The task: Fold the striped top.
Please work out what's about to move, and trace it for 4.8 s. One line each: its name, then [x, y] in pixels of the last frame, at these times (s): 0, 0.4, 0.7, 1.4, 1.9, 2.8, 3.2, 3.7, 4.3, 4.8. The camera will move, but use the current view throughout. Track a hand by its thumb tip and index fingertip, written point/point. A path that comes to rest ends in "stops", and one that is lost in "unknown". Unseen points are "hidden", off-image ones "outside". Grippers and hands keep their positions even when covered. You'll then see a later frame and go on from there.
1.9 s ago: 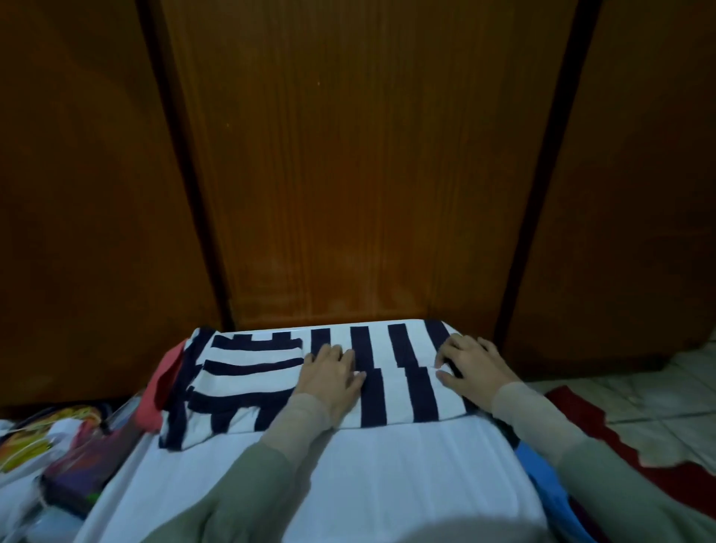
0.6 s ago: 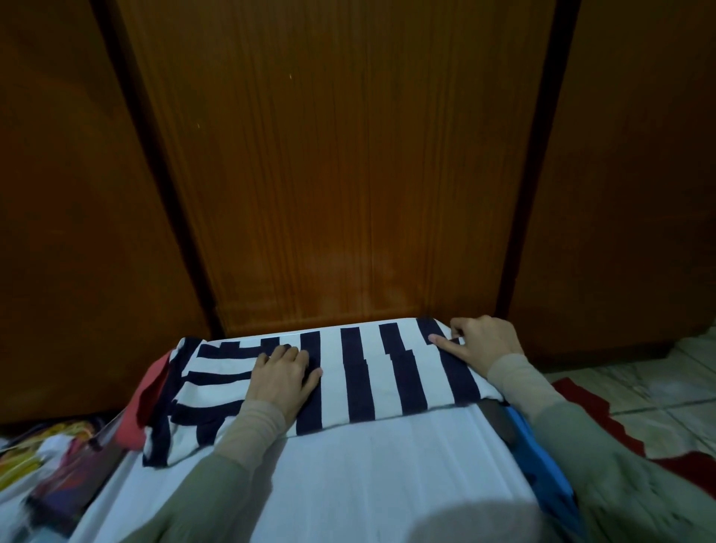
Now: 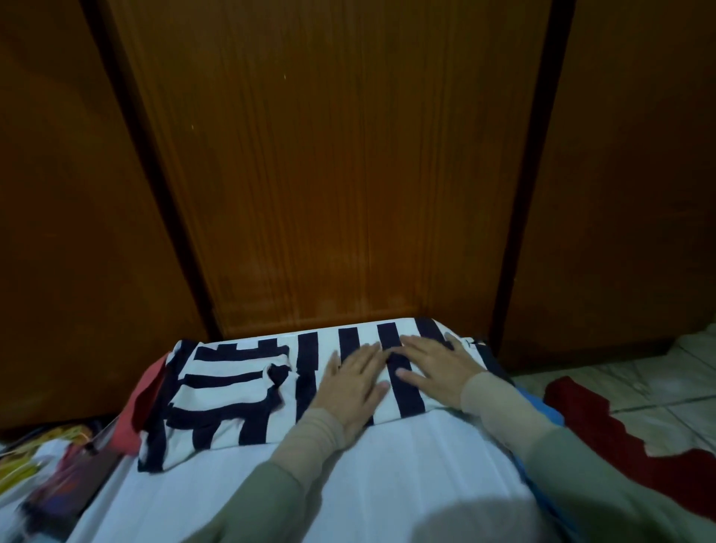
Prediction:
navy and white striped polo shirt: [313, 386] [311, 390] [312, 390] [321, 389] [276, 384] [234, 393] [236, 394] [250, 392] [307, 413] [343, 424]
left hand: [387, 375]/[388, 341] [409, 386]/[424, 353] [452, 386]/[459, 351] [408, 372]/[421, 366] [312, 319]/[342, 338] [165, 354]/[155, 360] [214, 372]/[221, 351] [242, 388]/[240, 356] [306, 392]/[329, 363] [274, 415]/[291, 377]
right hand: [397, 365]/[392, 339] [431, 353]/[440, 320] [449, 345]/[459, 358] [460, 331]/[464, 333] [337, 311]/[355, 307] [241, 381]/[241, 364] [256, 377]/[263, 355] [289, 388]/[276, 358] [361, 395]/[345, 398] [403, 424]/[382, 442]

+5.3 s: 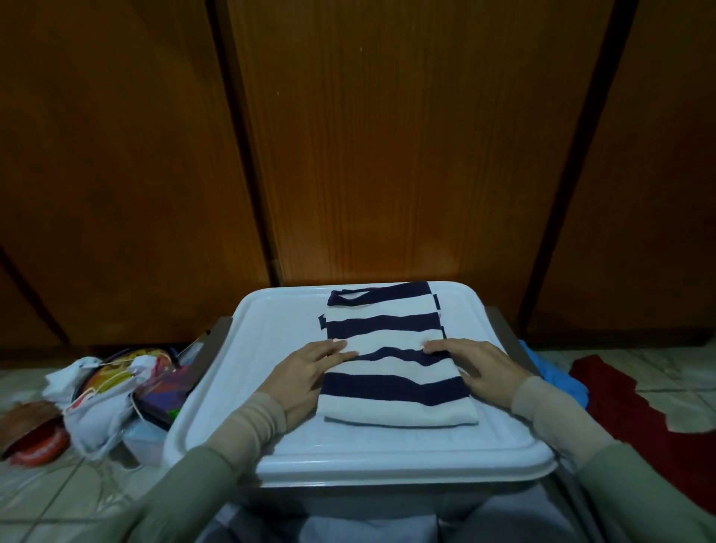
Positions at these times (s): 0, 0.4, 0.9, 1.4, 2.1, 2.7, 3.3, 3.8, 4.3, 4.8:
navy and white striped polo shirt: [389, 356] [384, 336] [390, 335] [390, 336] [384, 347] [386, 342] [384, 336] [397, 293] [329, 339] [338, 339]
left hand: [345, 381]/[357, 346] [338, 349]/[343, 345] [329, 315]/[334, 329] [371, 298]/[370, 284] [367, 321]/[368, 298] [427, 370]/[426, 327] [437, 345]/[439, 309] [378, 251]/[388, 245] [272, 340]/[266, 340] [291, 308]/[283, 318]
right hand: [443, 369]/[421, 346] [432, 356]/[426, 349] [441, 317]/[435, 336] [416, 310]/[418, 294] [393, 330]/[395, 303] [444, 328]/[442, 313] [455, 324]/[450, 324] [415, 293]/[415, 287] [362, 326]/[378, 297] [386, 318]/[393, 326]

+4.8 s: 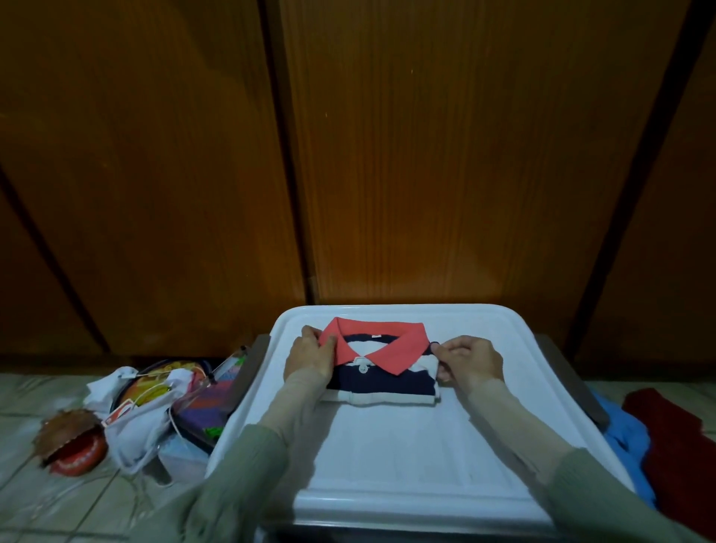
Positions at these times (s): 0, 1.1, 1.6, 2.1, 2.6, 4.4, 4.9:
navy and white striped polo shirt: [378, 363] [388, 356] [386, 357] [384, 355] [379, 352] hidden outside
left hand: [331, 328]/[321, 338] [337, 330]/[329, 333] [318, 335]/[317, 341] [367, 322]/[357, 299] [367, 327]/[355, 304] unknown
right hand: [429, 343]/[437, 352] [433, 331]/[437, 330] [433, 322]/[432, 340] [393, 319]/[397, 301] [378, 330]/[396, 306] unknown

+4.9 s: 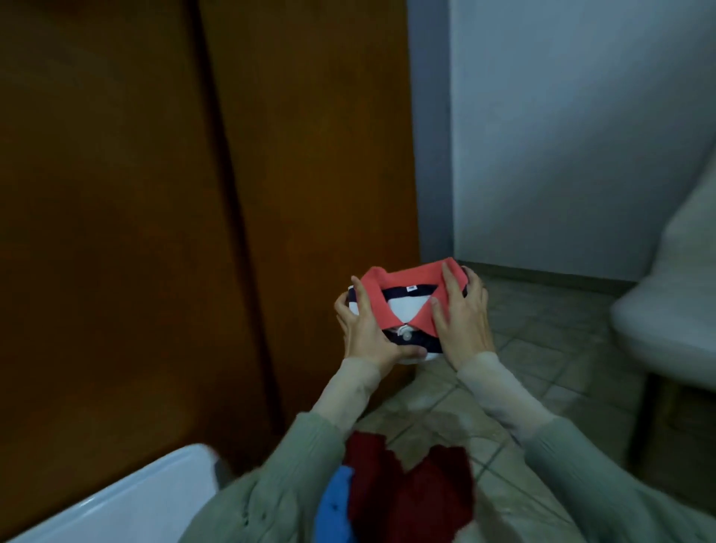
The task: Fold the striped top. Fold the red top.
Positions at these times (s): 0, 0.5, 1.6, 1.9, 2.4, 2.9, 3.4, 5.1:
navy and white striped polo shirt: [407, 311] [635, 269] outside outside [691, 286] hidden hidden hidden
dark red polo shirt: [405, 493] [405, 493] [405, 493] [405, 493] [405, 493] [405, 509] [406, 516] [133, 452]
left hand: [429, 352]/[354, 277] [659, 307]/[569, 229] [709, 278]/[702, 258] [607, 292]/[602, 270] [404, 386]/[408, 377] [376, 481]/[361, 464] [367, 490]/[363, 494] unknown
right hand: [438, 299]/[449, 262] [690, 244]/[715, 205] outside [647, 279]/[655, 248] [453, 400]/[451, 377] [403, 488]/[407, 465] [395, 505]/[403, 500] [116, 392]/[129, 386]

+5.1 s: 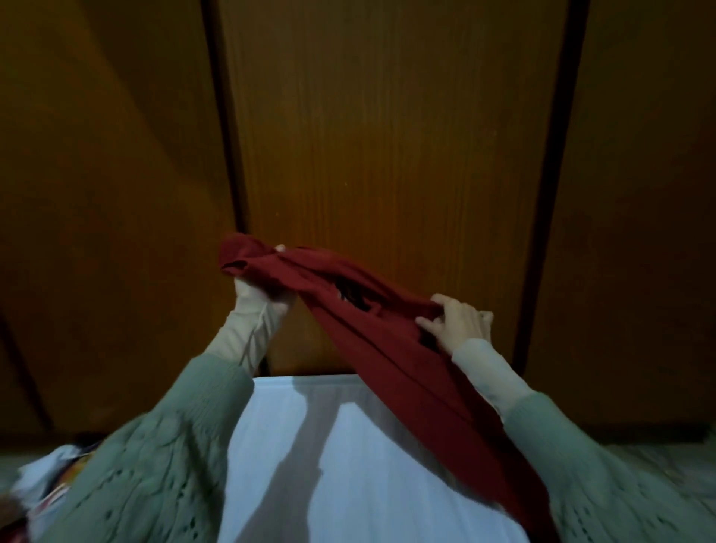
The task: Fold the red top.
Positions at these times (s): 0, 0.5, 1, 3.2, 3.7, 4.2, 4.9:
dark red polo shirt: [397, 358] [352, 437] [345, 459] [355, 534] [336, 541] [326, 537] [315, 509]
right hand: [419, 310]/[425, 308] [374, 407]/[378, 389] [340, 436]/[347, 416] [364, 501]/[382, 486] [400, 507]/[389, 497] [344, 450]/[342, 442] [317, 415]/[338, 407]

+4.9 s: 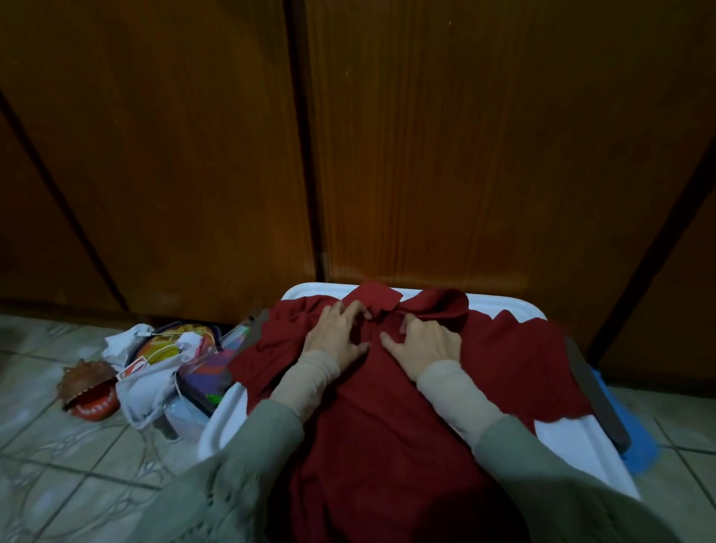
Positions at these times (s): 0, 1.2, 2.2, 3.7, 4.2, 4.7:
dark red polo shirt: [378, 420] [386, 386] stops
left hand: [369, 341]/[366, 313] [382, 330]/[380, 325] [390, 325]/[387, 324] [393, 323]/[391, 323] [388, 319]/[390, 318] [388, 317]/[387, 321]
right hand: [381, 328]/[402, 323] [398, 318]/[409, 330] [388, 317]/[396, 321] [398, 317]/[393, 315] [389, 321]/[392, 318] [387, 323]/[406, 319]

